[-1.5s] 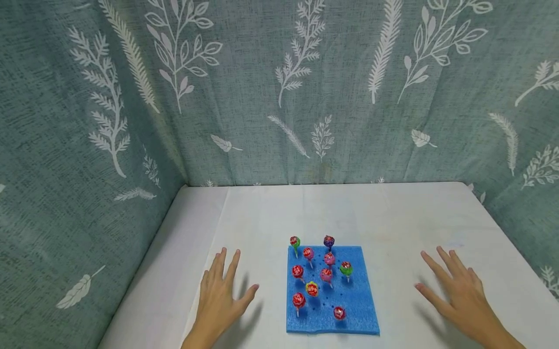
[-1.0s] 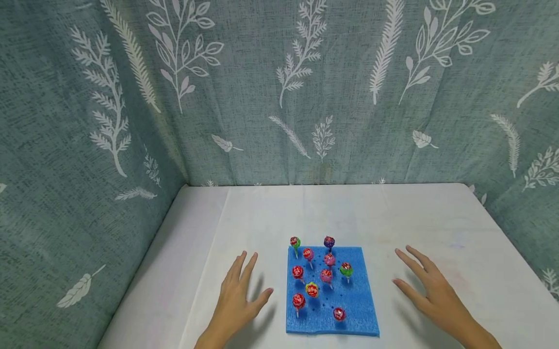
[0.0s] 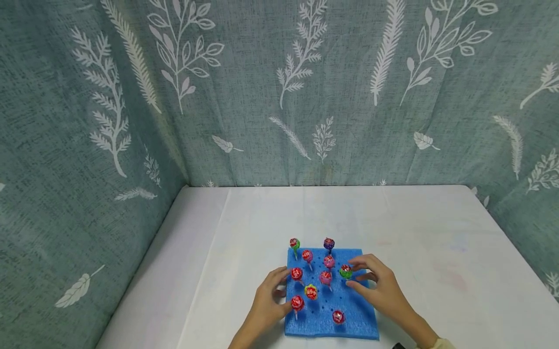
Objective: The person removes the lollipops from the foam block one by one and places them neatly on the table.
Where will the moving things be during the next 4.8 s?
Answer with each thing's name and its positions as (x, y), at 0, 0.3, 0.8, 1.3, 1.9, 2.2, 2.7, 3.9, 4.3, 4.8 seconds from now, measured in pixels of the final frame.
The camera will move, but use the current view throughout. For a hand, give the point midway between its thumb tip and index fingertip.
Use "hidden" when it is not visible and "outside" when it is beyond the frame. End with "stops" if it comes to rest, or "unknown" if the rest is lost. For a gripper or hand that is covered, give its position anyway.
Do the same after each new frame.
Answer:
green lollipop: (346, 272) (345, 272) (345, 274) (350, 268) (361, 256) (366, 252) (372, 247) (374, 235) (375, 233) (376, 230)
right hand: (339, 271) (334, 271) (334, 272) (339, 267) (350, 255) (354, 251) (360, 246) (364, 234) (364, 231) (366, 227)

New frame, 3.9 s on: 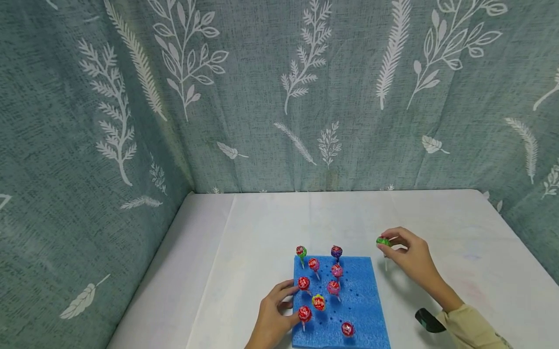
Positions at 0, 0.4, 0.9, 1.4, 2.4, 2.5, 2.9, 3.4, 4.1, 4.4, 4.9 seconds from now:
right hand: (372, 241) (373, 237) (374, 234) (375, 232) (373, 232) (373, 232) (373, 232) (374, 231) (372, 226) (365, 228) (356, 233)

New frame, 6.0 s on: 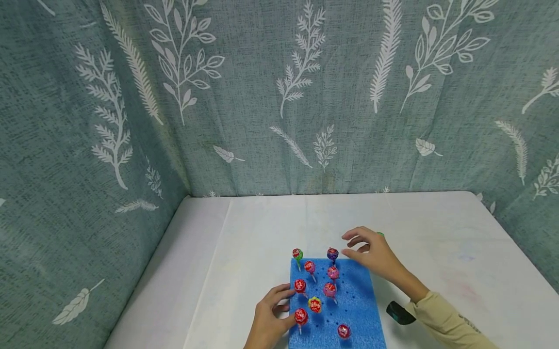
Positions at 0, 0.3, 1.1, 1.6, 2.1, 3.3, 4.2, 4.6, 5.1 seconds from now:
purple lollipop: (333, 254) (333, 254) (331, 254) (331, 254) (333, 250) (349, 243) (364, 238) (372, 236) (379, 233)
right hand: (335, 243) (330, 245) (321, 255) (322, 255) (323, 250) (339, 242) (354, 237) (361, 235) (369, 232)

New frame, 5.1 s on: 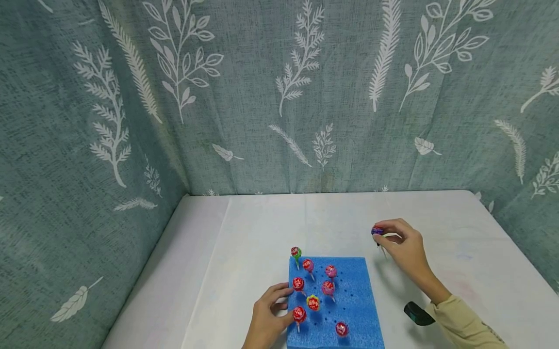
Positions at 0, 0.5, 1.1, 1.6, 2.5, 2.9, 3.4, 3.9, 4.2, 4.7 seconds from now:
purple lollipop: (377, 232) (384, 230) (388, 231) stops
right hand: (367, 231) (374, 229) (378, 229) (380, 229) (381, 229) (383, 229) stops

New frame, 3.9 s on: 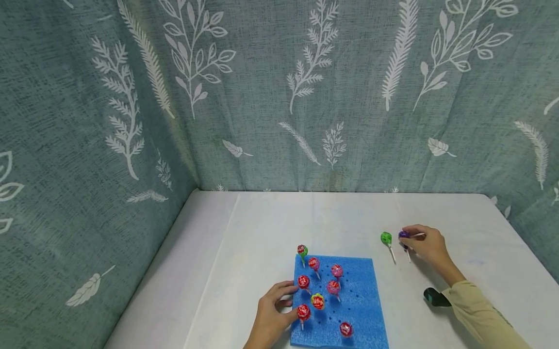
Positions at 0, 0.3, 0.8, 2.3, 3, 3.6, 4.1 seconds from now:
right hand: (394, 234) (394, 233) (395, 232) (384, 239) (368, 249) (354, 256) (342, 262)

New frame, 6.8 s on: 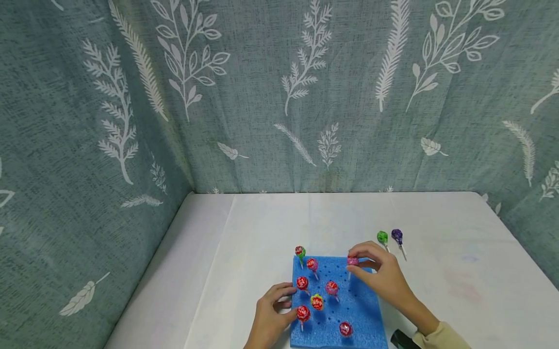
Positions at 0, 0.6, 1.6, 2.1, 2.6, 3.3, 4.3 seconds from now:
pink lollipop: (353, 262) (366, 256) (392, 247) (402, 244) (406, 240) (411, 237) (412, 235)
right hand: (340, 259) (354, 254) (380, 246) (389, 242) (394, 238) (398, 234) (399, 231)

